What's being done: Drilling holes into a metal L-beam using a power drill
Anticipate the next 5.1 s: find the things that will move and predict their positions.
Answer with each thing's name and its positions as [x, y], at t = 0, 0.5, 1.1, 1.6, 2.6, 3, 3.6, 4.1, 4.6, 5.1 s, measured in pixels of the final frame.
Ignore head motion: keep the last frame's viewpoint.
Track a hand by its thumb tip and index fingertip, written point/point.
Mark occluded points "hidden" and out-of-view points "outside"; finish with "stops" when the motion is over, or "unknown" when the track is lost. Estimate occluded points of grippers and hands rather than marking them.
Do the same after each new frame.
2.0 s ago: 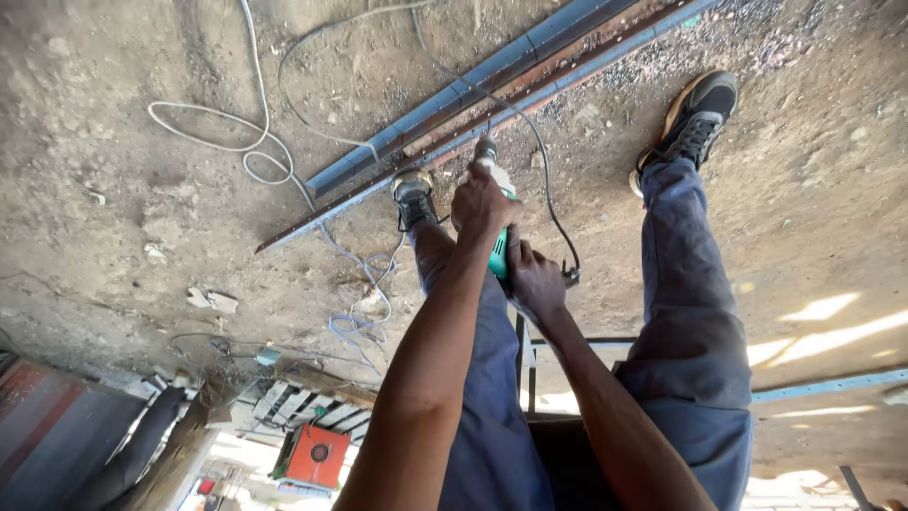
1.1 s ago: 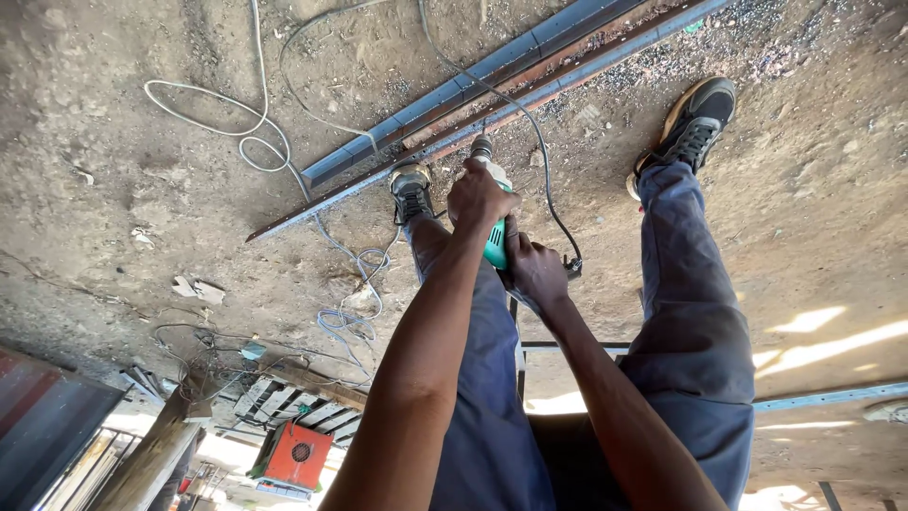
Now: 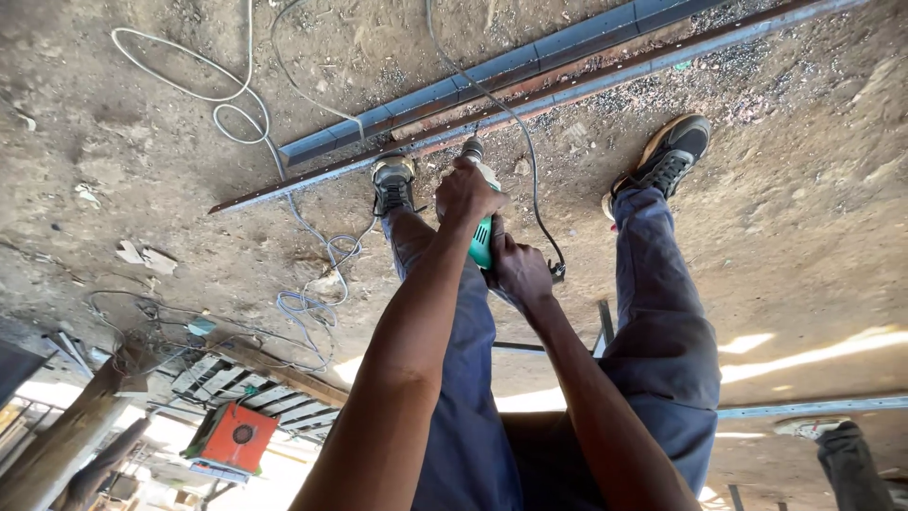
right hand: [498, 267]/[498, 238] [508, 263]/[508, 234] [497, 274]/[496, 229] [496, 273]/[497, 223] [498, 270]/[500, 242] [502, 268]/[502, 226] [486, 264]/[491, 217] stops

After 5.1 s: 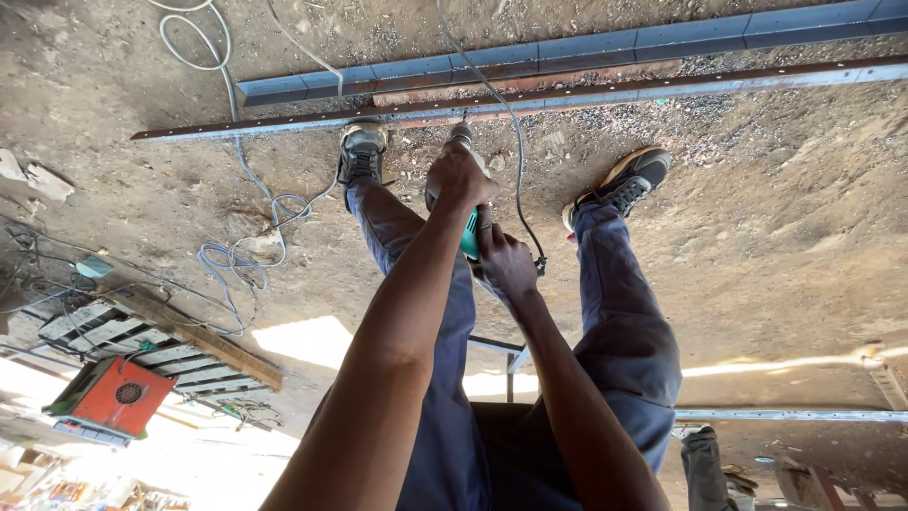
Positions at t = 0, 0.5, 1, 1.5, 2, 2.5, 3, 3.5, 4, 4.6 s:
green corded power drill: [470, 221] [473, 216] [465, 210] [439, 204] [441, 211] [436, 215] stops
right hand: [482, 256]/[481, 205] [489, 253]/[490, 197] [480, 245]/[484, 192] [457, 237]/[461, 192] [453, 248]/[465, 199] [449, 250]/[457, 203] [452, 251]/[456, 207] [452, 253]/[456, 215] [450, 255]/[462, 209] [450, 248]/[457, 205]

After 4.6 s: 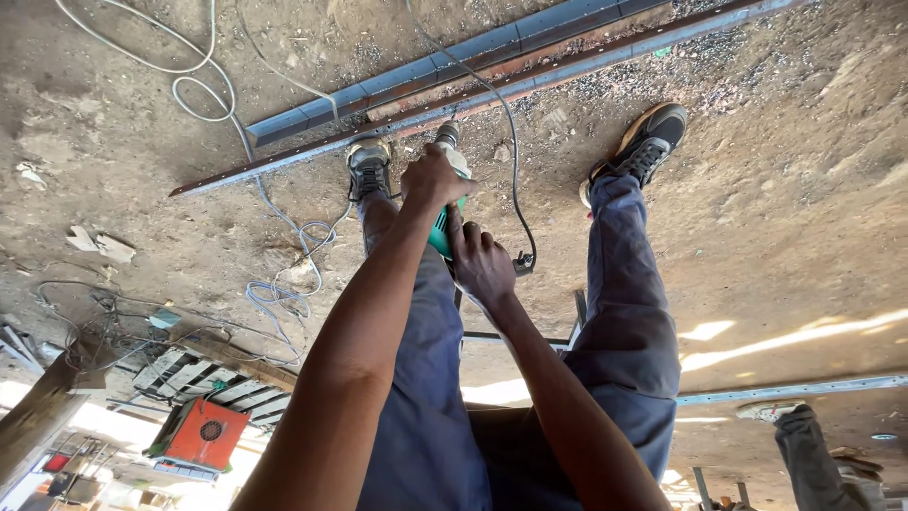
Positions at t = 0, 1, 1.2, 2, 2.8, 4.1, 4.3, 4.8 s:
green corded power drill: [443, 220] [458, 221] [459, 220] [464, 217] [459, 207] [454, 200] stops
left hand: [478, 194]/[428, 158] [482, 189]/[437, 154] [484, 190]/[437, 153] [488, 187]/[441, 155] [491, 179]/[440, 146] [497, 174]/[445, 143] stops
right hand: [456, 248]/[454, 204] [467, 258]/[468, 203] [471, 255]/[468, 204] [481, 257]/[474, 201] [477, 250]/[478, 187] [471, 247]/[474, 189] stops

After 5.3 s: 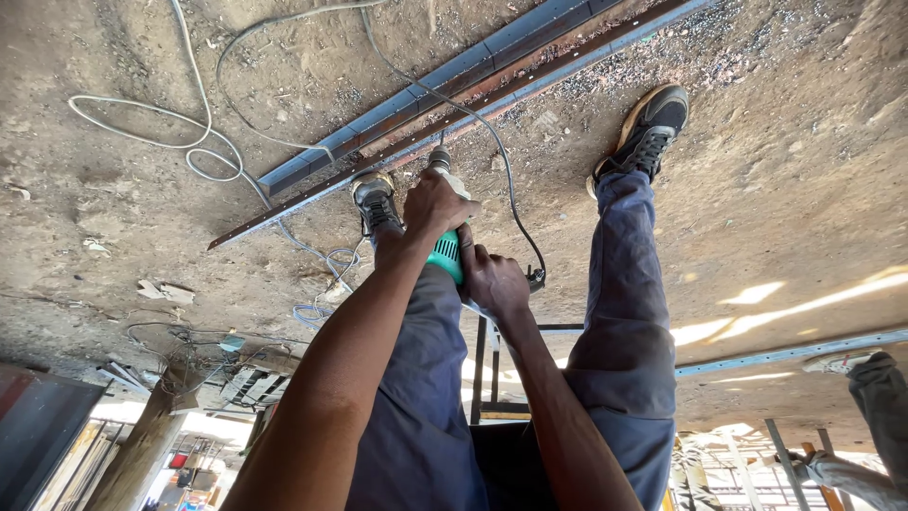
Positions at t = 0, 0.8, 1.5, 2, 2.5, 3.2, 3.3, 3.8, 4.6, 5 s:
green corded power drill: [447, 243] [446, 242] [443, 242] [441, 237] [434, 281] [556, 341] [559, 349] [450, 403] [429, 436] [500, 334]
left hand: [482, 211]/[431, 185] [480, 210]/[430, 183] [482, 212]/[431, 186] [476, 212]/[428, 185] [469, 242]/[420, 212] [584, 312]/[537, 262] [588, 314]/[544, 266] [457, 369]/[407, 327] [452, 414]/[398, 340] [526, 300]/[479, 268]
right hand: [472, 278]/[465, 227] [471, 277]/[468, 244] [469, 276]/[467, 250] [469, 269]/[459, 228] [453, 318]/[453, 267] [581, 364]/[594, 316] [591, 355]/[613, 313] [568, 194]/[567, 205] [650, 342]/[650, 332] [651, 344]/[643, 318]

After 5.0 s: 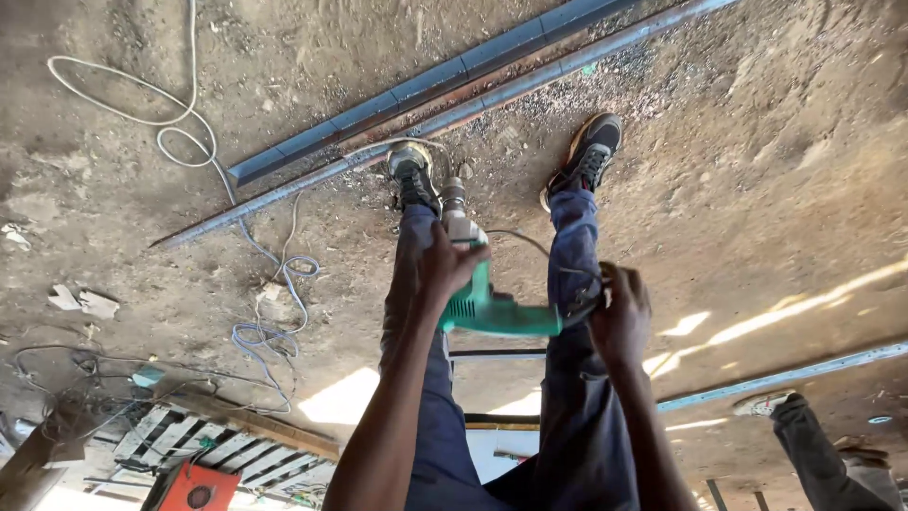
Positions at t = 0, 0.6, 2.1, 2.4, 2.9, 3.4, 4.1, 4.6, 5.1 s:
green corded power drill: [470, 288] [485, 216] [491, 202] [495, 202] [496, 203] [490, 198] [476, 189] [476, 186] [483, 186]
left hand: [495, 248]/[452, 230] [516, 184]/[468, 155] [522, 180]/[467, 146] [520, 178]/[467, 144] [520, 175]/[465, 137] [518, 172]/[464, 141] [521, 166]/[470, 138] [521, 165]/[471, 136] [529, 166]/[480, 139]
right hand: [605, 296]/[598, 266] [496, 258]/[503, 217] [499, 239]/[514, 183] [498, 241]/[513, 186] [496, 236]/[513, 185] [495, 235]/[509, 187] [492, 234]/[494, 182] [488, 235]/[495, 182] [506, 220]/[507, 199]

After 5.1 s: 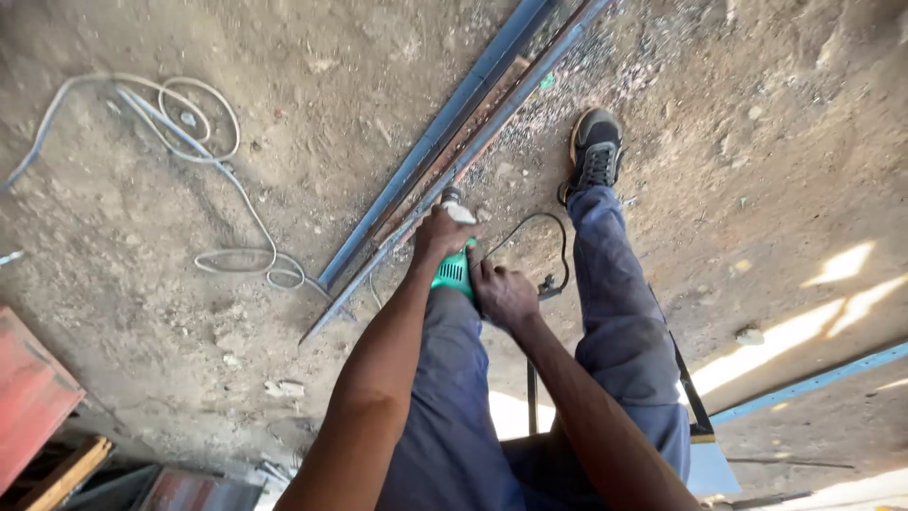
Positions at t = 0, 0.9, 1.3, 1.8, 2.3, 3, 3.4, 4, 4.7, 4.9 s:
green corded power drill: [453, 261] [449, 260] [450, 259] [451, 259] [450, 251] stops
left hand: [485, 229]/[444, 214] [483, 227]/[440, 216] [483, 226]/[440, 215] [483, 223]/[442, 213] [488, 216]/[439, 208] stops
right hand: [482, 285]/[477, 264] [477, 290]/[473, 262] [479, 291]/[473, 264] [483, 297]/[478, 272] [478, 286]/[479, 268] [473, 280]/[473, 262] [476, 279]/[475, 257] [468, 272]/[468, 254] [475, 276]/[468, 230] [474, 276]/[469, 245]

